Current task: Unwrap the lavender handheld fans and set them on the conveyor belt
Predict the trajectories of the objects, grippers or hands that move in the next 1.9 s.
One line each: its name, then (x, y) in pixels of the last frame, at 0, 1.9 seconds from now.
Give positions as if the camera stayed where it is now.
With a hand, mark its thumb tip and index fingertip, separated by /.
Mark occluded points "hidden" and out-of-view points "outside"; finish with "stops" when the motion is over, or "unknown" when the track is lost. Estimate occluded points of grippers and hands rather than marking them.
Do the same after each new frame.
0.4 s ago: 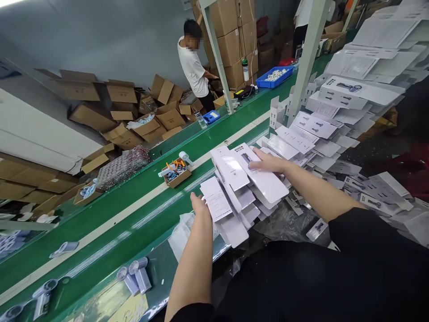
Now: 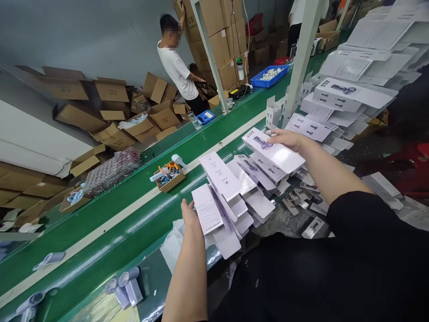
white fan product box: (208, 212) (201, 231)
white fan product box: (272, 149) (246, 178)
left hand: (185, 199)/(195, 200) (176, 266)/(170, 268)
right hand: (264, 144)/(263, 137) (212, 230)/(203, 228)

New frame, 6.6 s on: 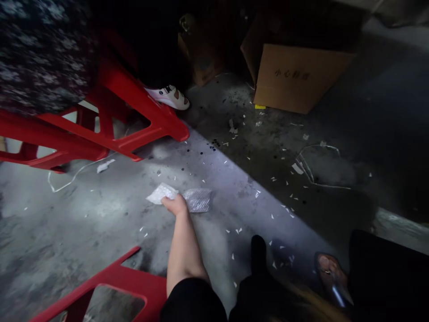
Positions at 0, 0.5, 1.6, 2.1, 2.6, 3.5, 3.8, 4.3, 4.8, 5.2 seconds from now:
bunch of bubble wrap bags: (180, 198) (292, 238) hidden hidden hidden hidden hidden hidden hidden hidden
left hand: (179, 195)/(172, 194) (264, 213)/(260, 210) unknown

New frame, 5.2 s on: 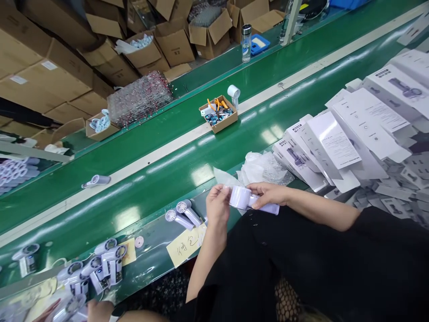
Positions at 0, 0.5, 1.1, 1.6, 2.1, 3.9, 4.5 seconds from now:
lavender handheld fan: (251, 200) (262, 202) (263, 198) (266, 209) (245, 208) (218, 205) (218, 205)
lavender handheld fan: (188, 211) (188, 211) (188, 211) (188, 211) (188, 211) (281, 190) (261, 203)
clear bubble wrap bag: (226, 179) (221, 179) (221, 179) (232, 198) (239, 210) (217, 205) (217, 205)
left hand: (231, 188)/(229, 189) (242, 207)/(245, 203) (249, 200)/(251, 199) (250, 202)/(250, 195) (229, 219)/(224, 214) unknown
right hand: (256, 210)/(243, 196) (259, 204)/(254, 191) (256, 196)/(257, 184) (256, 201)/(260, 195) (261, 203)/(267, 203) (280, 186)/(277, 180) (255, 204)/(253, 197)

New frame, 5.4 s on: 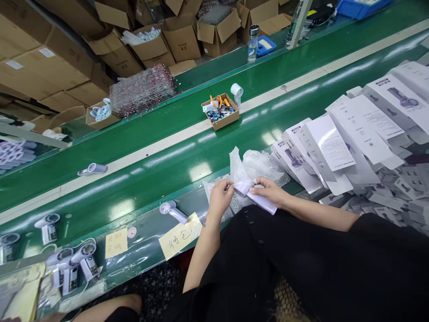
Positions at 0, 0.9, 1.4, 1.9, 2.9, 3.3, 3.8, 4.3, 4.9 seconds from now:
lavender handheld fan: (255, 195) (256, 186) (216, 197) (196, 203) (202, 201) stops
lavender handheld fan: (173, 211) (173, 211) (173, 211) (173, 211) (236, 198) (264, 192) (257, 196) (261, 196) (257, 198)
clear bubble wrap bag: (237, 172) (233, 181) (215, 197) (195, 201) (201, 200) stops
clear bubble wrap bag: hidden hidden hidden (235, 193) (234, 189) (233, 185) (236, 185) (237, 185) (231, 175)
left hand: (230, 187)/(234, 185) (241, 193)/(242, 192) (205, 182)/(219, 185) (202, 206)/(191, 201) (244, 207)/(244, 203) (232, 194)/(235, 191) (232, 182)/(234, 182) (230, 188)/(230, 188) (255, 201)/(256, 199)
right hand: (250, 191)/(252, 186) (256, 185)/(260, 185) (229, 205)/(232, 207) (254, 194)/(249, 188) unknown

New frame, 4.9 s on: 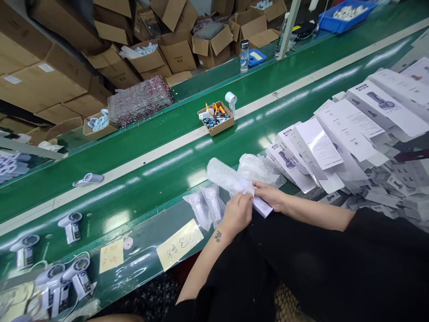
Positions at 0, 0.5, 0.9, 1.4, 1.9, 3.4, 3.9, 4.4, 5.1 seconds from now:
lavender handheld fan: (214, 203) (214, 203) (214, 203) (214, 203) (214, 203) hidden (217, 194) (205, 181) (181, 155)
lavender handheld fan: (255, 199) (258, 194) (261, 196) (241, 191) (204, 176) (232, 130) (244, 124) stops
white fan product box: (289, 164) (289, 164) (289, 164) (294, 165) (271, 163) (231, 132) (243, 123) stops
white fan product box: (298, 153) (298, 153) (298, 153) (298, 153) (298, 153) (298, 153) (298, 153) (293, 155) (208, 155)
clear bubble wrap bag: (214, 203) (214, 203) (214, 203) (214, 203) (214, 203) hidden (217, 194) (204, 182) (180, 157)
clear bubble wrap bag: (228, 178) (246, 188) (251, 191) (231, 188) (201, 176) hidden hidden hidden hidden
left hand: (252, 202)/(253, 200) (251, 190)/(247, 192) (262, 205)/(254, 189) (226, 179)/(219, 171) (192, 171)/(175, 157) unknown
right hand: (246, 192)/(249, 188) (261, 205)/(251, 185) (261, 193)/(260, 193) (325, 183)/(335, 175) (292, 170)/(290, 166) (233, 140)/(232, 130) (314, 187)/(316, 192) (303, 171)/(305, 167) (215, 144)/(204, 138)

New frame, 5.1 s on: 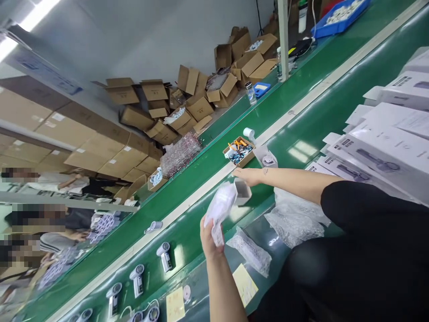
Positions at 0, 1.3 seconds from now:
lavender handheld fan: (220, 207) (228, 197)
white fan product box: (241, 191) (233, 203)
clear bubble wrap bag: (220, 209) (228, 197)
left hand: (212, 219)/(209, 213) (228, 196)/(221, 197)
right hand: (246, 182)/(235, 179) (239, 203)/(227, 195)

